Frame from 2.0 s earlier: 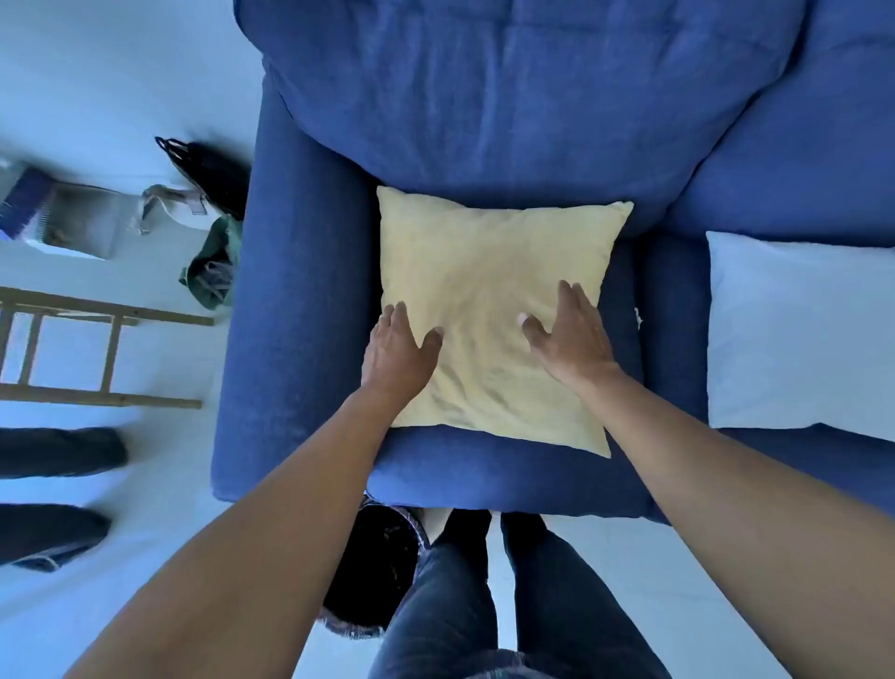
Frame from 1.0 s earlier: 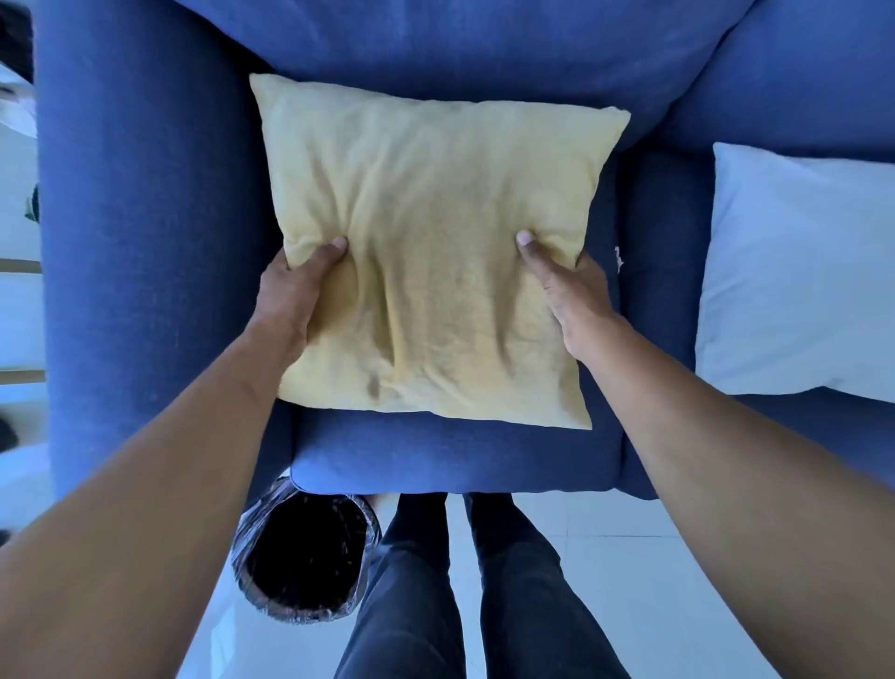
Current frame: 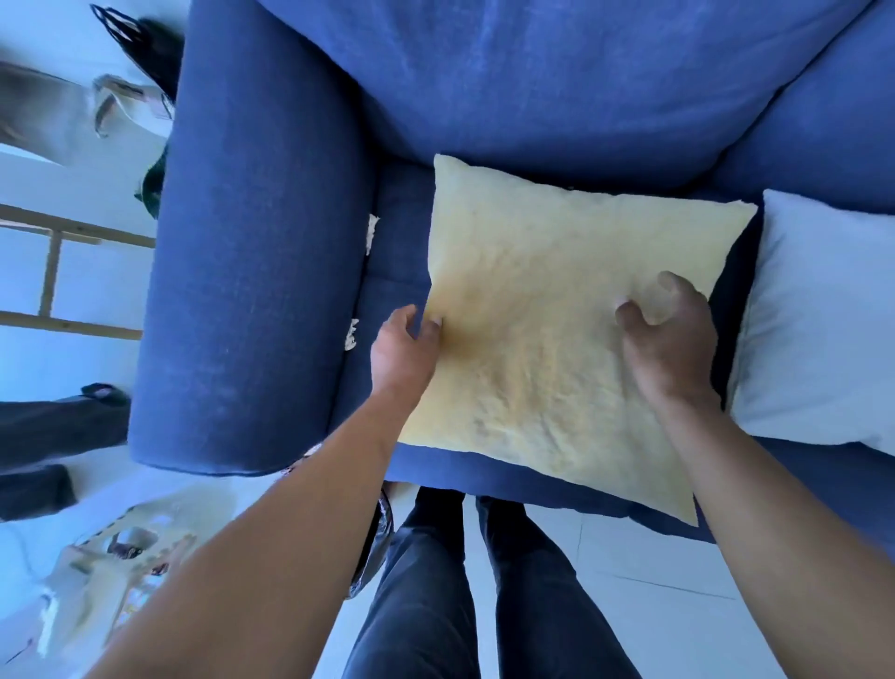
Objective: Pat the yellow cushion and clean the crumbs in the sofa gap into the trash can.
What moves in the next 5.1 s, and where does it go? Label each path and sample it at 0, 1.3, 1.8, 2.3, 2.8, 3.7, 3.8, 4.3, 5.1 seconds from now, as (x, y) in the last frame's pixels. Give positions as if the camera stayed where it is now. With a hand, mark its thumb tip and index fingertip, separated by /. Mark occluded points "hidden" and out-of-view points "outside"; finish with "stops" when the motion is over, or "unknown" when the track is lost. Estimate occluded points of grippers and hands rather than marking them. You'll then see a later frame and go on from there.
crumpled white paper scrap: (351, 333) (345, 334) (356, 332) (364, 332) (339, 386) (306, 633) (307, 637) (297, 608) (306, 618)
long white paper scrap: (371, 234) (371, 234) (371, 234) (375, 243) (382, 291) (344, 483) (339, 492) (330, 487) (330, 487)
left hand: (438, 316)/(421, 313) (341, 333)/(342, 333) (347, 341)/(355, 338) (354, 339)/(357, 336) (330, 397)/(342, 391) (300, 643)/(301, 636) (302, 645)/(306, 635) (293, 616)/(304, 615) (262, 646)/(240, 619)
right hand: (623, 296)/(665, 274) (389, 289)/(387, 262) (360, 261)/(362, 230) (374, 247)/(373, 250) (363, 296)/(352, 297) (292, 555)/(289, 557) (292, 560)/(289, 563) (321, 541)/(314, 532) (291, 559)/(276, 530)

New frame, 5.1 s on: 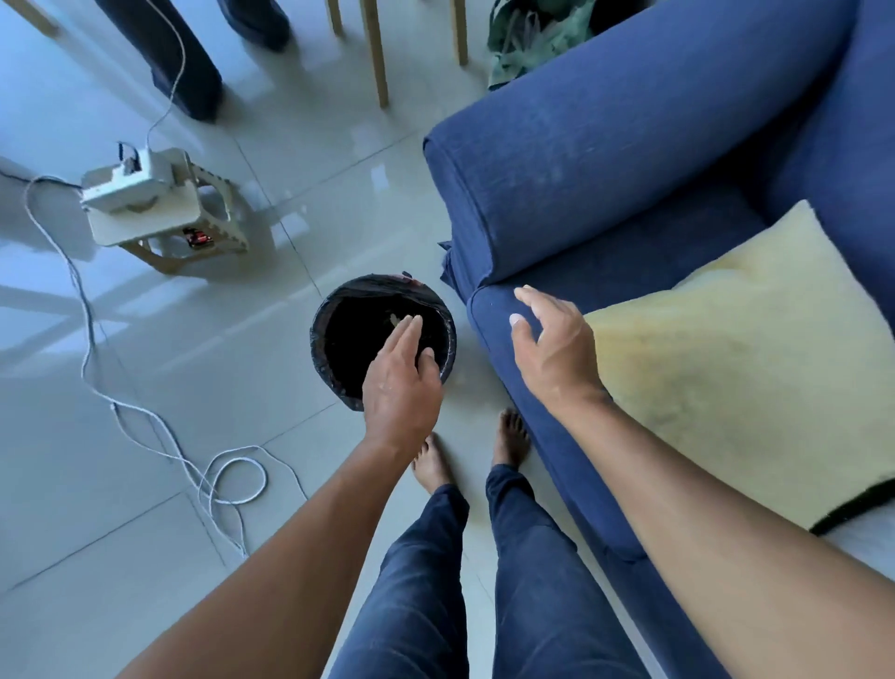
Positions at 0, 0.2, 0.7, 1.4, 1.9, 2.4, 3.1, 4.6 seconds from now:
yellow cushion: (752, 371) (752, 371) (752, 371) (752, 371) (759, 395) (691, 385) (716, 374) (716, 374)
small white paper scrap: hidden hidden hidden hidden hidden (824, 241) (824, 241) (787, 260)
frayed white paper scrap: hidden hidden hidden hidden hidden (874, 325) (874, 325) (834, 322)
left hand: (429, 348)/(422, 315) (513, 330)/(512, 282) (759, 383)/(777, 340) (800, 332)/(802, 297) (827, 306)/(788, 306) (736, 306)/(705, 290) (824, 268)/(817, 263) (802, 257)/(791, 259)
right hand: (529, 319)/(530, 291) (631, 335)/(639, 302) (875, 465)/outside (878, 433)/outside outside/(878, 457) (830, 425)/(817, 450) (879, 339)/outside (836, 334)/(825, 332)

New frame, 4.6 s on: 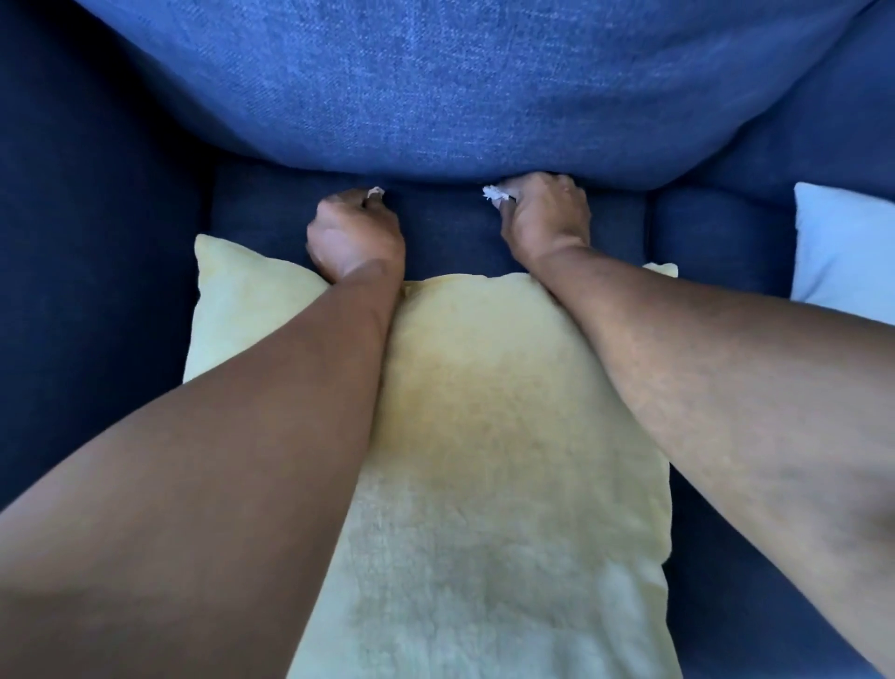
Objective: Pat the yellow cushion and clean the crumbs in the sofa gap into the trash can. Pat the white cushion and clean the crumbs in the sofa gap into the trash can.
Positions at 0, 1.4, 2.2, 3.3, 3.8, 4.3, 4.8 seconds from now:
small white paper scrap: (375, 195) outside outside hidden hidden hidden hidden
frayed white paper scrap: (495, 195) outside outside hidden hidden hidden hidden
left hand: (369, 189)/(370, 195) outside outside outside outside outside outside
right hand: (511, 208)/(503, 212) outside outside outside outside outside outside

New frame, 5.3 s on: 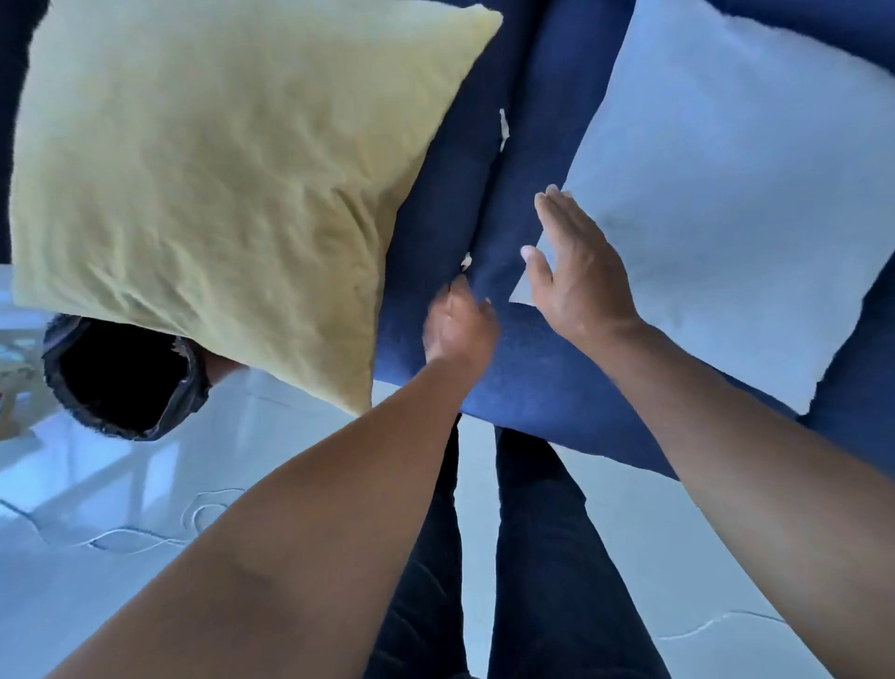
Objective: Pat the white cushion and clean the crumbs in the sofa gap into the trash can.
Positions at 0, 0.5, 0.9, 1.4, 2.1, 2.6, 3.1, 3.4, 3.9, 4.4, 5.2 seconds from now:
small white paper scrap: (466, 260) (466, 260) (467, 259) (472, 255) (463, 263) (355, 313) (110, 594) outside outside outside (74, 397)
thin white paper scrap: (503, 129) (503, 129) (503, 129) (503, 133) (520, 159) (485, 234) (144, 501) outside outside outside (76, 390)
left hand: (481, 300)/(464, 282) (473, 246)/(480, 262) (464, 255)/(470, 257) (465, 254)/(471, 253) (453, 261)/(466, 260) (339, 314)/(353, 310) (79, 630)/(92, 613) outside outside outside (61, 407)/(73, 401)
right hand: (537, 245)/(548, 194) (537, 223)/(541, 179) (517, 185)/(523, 143) (503, 153)/(502, 132) (533, 165)/(531, 182) (502, 240)/(521, 289) (165, 521)/(156, 512) outside outside outside (76, 354)/(77, 350)

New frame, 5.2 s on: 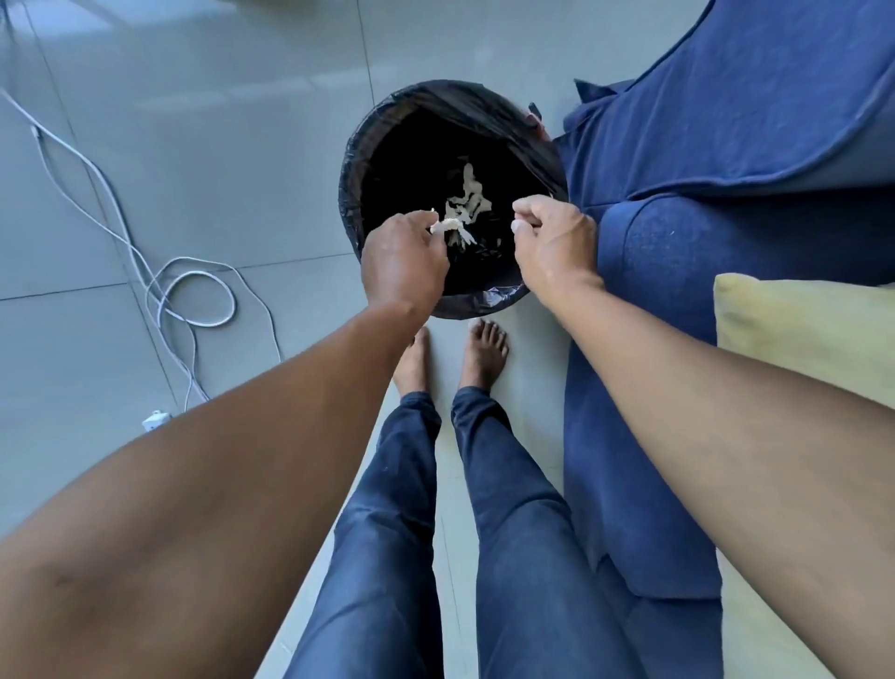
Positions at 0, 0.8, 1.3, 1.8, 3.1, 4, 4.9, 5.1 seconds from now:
left hand: (434, 228)/(433, 223) (586, 312)/(588, 186) unknown
right hand: (522, 221)/(514, 206) (825, 381)/outside outside outside outside outside outside outside

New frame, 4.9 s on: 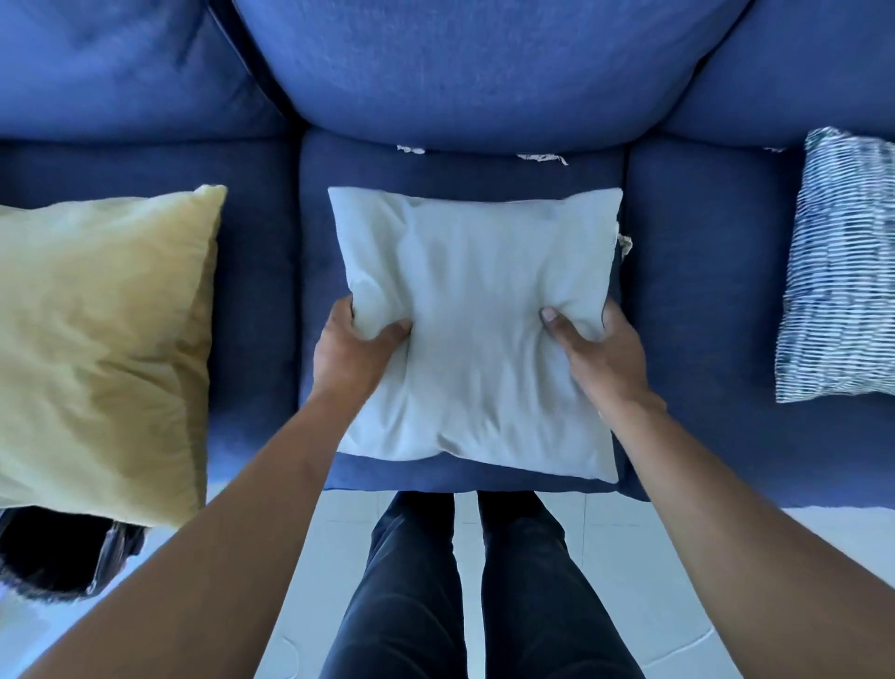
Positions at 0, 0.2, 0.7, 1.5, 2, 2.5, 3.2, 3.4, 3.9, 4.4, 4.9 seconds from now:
small white paper scrap: (410, 148) (410, 148) (410, 148) (422, 154) (433, 166) (388, 220) outside outside outside outside outside
twisted white paper scrap: (543, 158) (543, 158) (543, 158) (543, 158) (516, 179) (510, 206) (297, 450) (175, 591) outside outside outside
left hand: (409, 321)/(375, 308) (404, 320)/(362, 304) (424, 178)/(408, 176) (414, 163)/(418, 161) (421, 171)/(431, 172) (376, 232)/(396, 218) (68, 654)/(69, 617) outside outside outside outside
right hand: (547, 313)/(568, 300) (548, 324)/(568, 313) (520, 197)/(538, 156) (526, 180)/(546, 148) (532, 185)/(522, 185) (533, 212)/(508, 198) (361, 504)/(296, 487) (187, 654)/(117, 671) outside outside outside

